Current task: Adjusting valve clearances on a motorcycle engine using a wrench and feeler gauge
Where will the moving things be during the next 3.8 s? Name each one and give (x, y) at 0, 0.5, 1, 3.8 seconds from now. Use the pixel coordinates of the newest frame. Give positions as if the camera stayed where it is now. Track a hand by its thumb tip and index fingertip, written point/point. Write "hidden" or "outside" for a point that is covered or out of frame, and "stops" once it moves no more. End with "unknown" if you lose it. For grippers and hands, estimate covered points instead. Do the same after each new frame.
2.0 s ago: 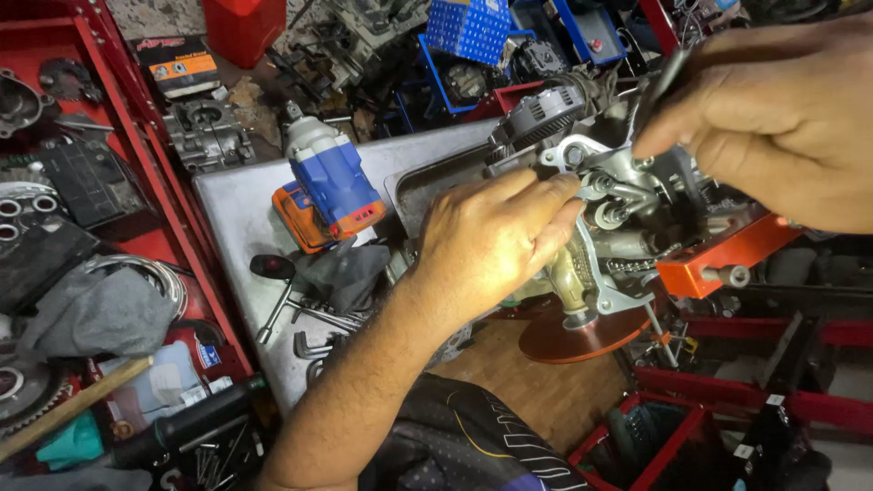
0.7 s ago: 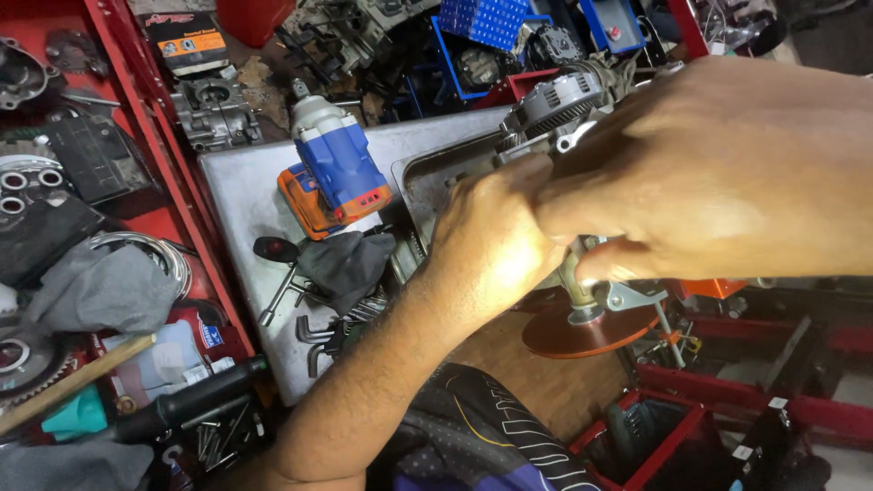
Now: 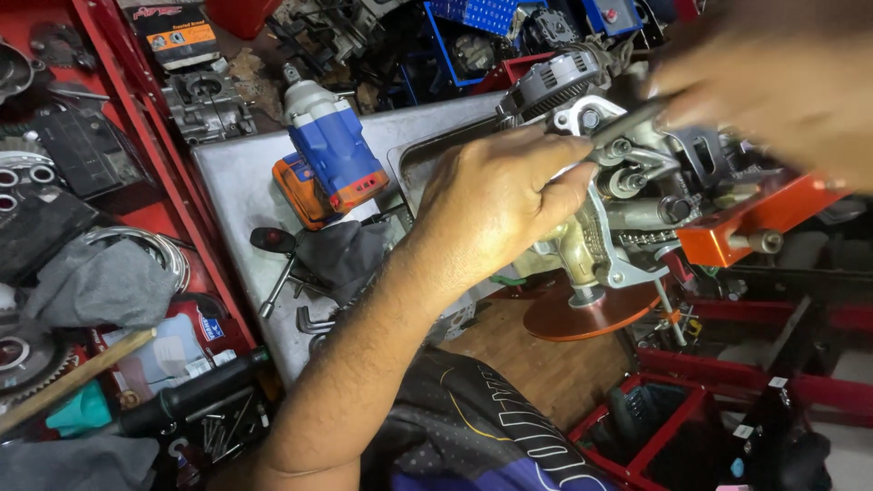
steel T-handle socket wrench: (630, 123) (631, 97) (648, 173) (621, 108)
left hand: (581, 166)/(567, 173) (585, 163)/(578, 164) (580, 162)/(578, 167) (592, 179)/(619, 142)
right hand: (661, 97)/(661, 117) (671, 116)/(687, 110) (638, 141)/(732, 124) (661, 135)/(663, 122)

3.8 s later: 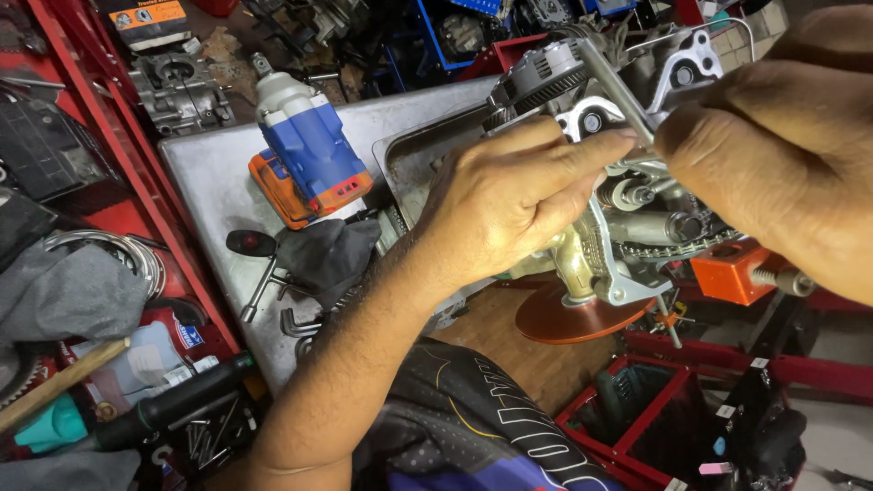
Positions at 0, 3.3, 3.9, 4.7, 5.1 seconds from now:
steel T-handle socket wrench: (625, 102) hidden (680, 86) hidden hidden
left hand: (591, 177)/(621, 139) (598, 154)/(594, 156) (595, 153)/(590, 154) (587, 155)/(584, 159) (590, 162)/(587, 163)

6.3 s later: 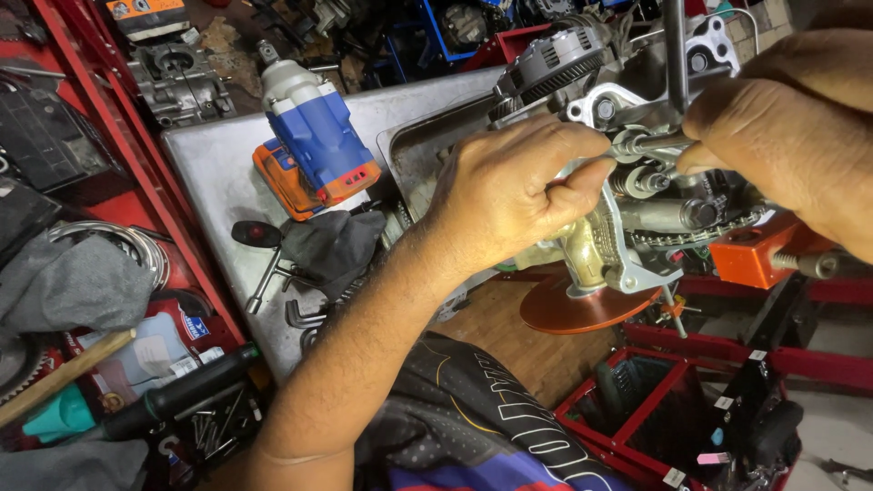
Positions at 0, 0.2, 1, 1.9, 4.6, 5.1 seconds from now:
steel T-handle socket wrench: (678, 82) (674, 81) (655, 81) (680, 81) (603, 439) (442, 378)
left hand: (600, 152)/(596, 158) (600, 152)/(598, 157) (597, 151)/(595, 153) (613, 157)/(612, 136) unknown
right hand: (697, 100)/(705, 139) (694, 128)/(697, 154) (710, 142)/(686, 153) (695, 89)/(708, 114) (619, 446)/(622, 430) (455, 372)/(456, 367)

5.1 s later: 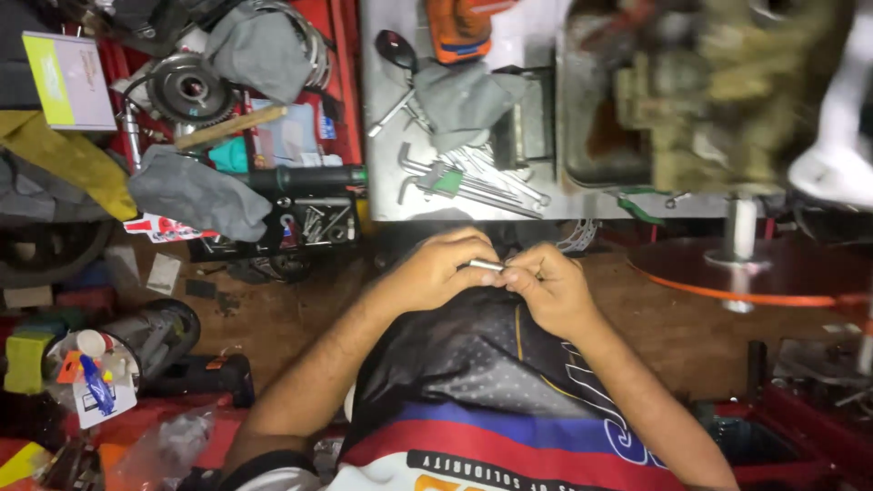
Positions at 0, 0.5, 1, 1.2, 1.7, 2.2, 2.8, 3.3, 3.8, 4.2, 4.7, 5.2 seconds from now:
steel T-handle socket wrench: (488, 266) (472, 145) hidden hidden hidden hidden hidden hidden hidden hidden hidden hidden
thin metal feeler gauge: hidden (371, 159) (387, 141) (390, 138) (393, 135) (407, 151) (419, 195) (444, 79) outside outside hidden hidden
grey cloth rag: (467, 101) (467, 101) (553, 46) (555, 42) (455, 65) stops
silver combination wrench: hidden hidden hidden hidden hidden hidden hidden (851, 260) (785, 318) (769, 221) (834, 178) (823, 189)
left hand: (495, 276)/(501, 259) (374, 170)/(379, 159) (385, 151)/(388, 141) (388, 145)/(390, 134) (396, 144)/(400, 133) (412, 155)/(419, 148) (410, 198)/(422, 194) (434, 94)/(452, 73) outside outside outside outside
right hand: (505, 268)/(509, 265) (465, 160)/(486, 121) (577, 38)/(595, 42) (576, 41)/(590, 37) (514, 183)/(513, 172) (652, 239)/(659, 233) (681, 229)/(683, 218) (811, 300)/(801, 293) (780, 435)/(786, 379) (771, 340)/(754, 265) (842, 278)/outside (837, 302)/(852, 218)

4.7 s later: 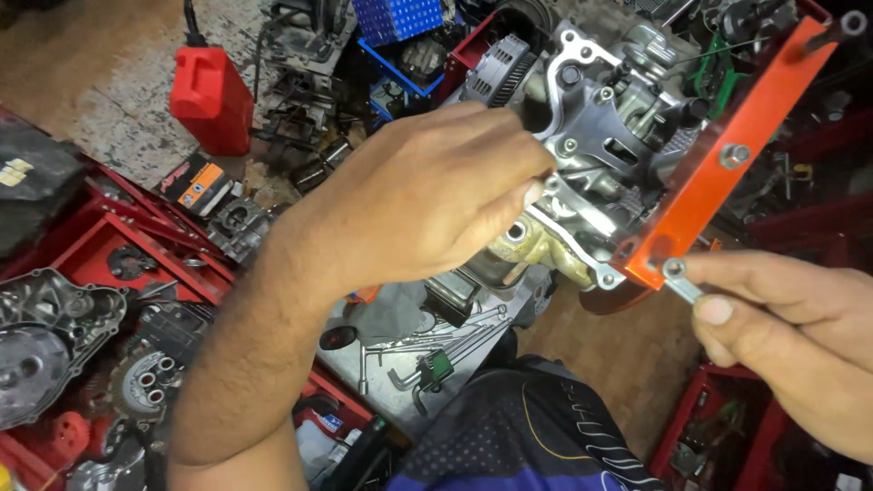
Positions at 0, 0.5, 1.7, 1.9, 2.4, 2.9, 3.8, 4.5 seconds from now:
thin metal feeler gauge: hidden hidden (545, 169) (508, 169) (524, 189) (524, 188) hidden hidden
silver combination wrench: (657, 270) (658, 267) (634, 266) (614, 276) (641, 249) (631, 255) (634, 258) (606, 270)
left hand: (528, 184)/(519, 183) (530, 181)/(514, 183) (530, 179)/(533, 173) (540, 176)/(532, 175) (548, 155)/(544, 164) (543, 157)/(539, 163) (557, 143)/(556, 150) (558, 136)/(568, 147)
right hand: (713, 311)/(675, 262) (725, 316)/(682, 268) (691, 326)/(661, 260) (679, 330)/(646, 271) (699, 306)/(668, 249) (701, 314)/(669, 256) (691, 311)/(661, 255) (622, 295)/(565, 283)

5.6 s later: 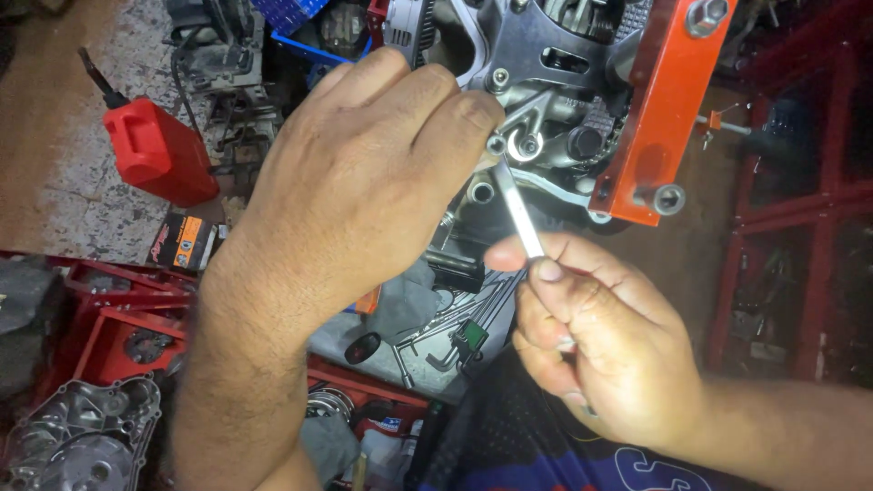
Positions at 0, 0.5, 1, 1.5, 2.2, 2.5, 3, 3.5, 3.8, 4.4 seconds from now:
silver combination wrench: (533, 248) (552, 260) (586, 231) (591, 229) (559, 244) (547, 249) (550, 262) (594, 202) (586, 221) (586, 244)
left hand: (453, 134)/(460, 134) (453, 144)/(458, 135) (427, 130)/(451, 140) (446, 119)/(450, 142) (445, 129)/(440, 151) (432, 122)/(432, 159) (441, 139)/(453, 137) (423, 125)/(449, 149) (449, 126)/(451, 141) (442, 114)/(442, 149)
right hand: (542, 267)/(493, 261) (560, 276)/(496, 262) (600, 247)/(535, 248) (604, 239)/(541, 179) (568, 268)/(530, 190) (559, 274)/(520, 209) (560, 280)/(509, 209) (628, 227)/(579, 225) (609, 250)/(563, 234) (597, 259)/(551, 183)

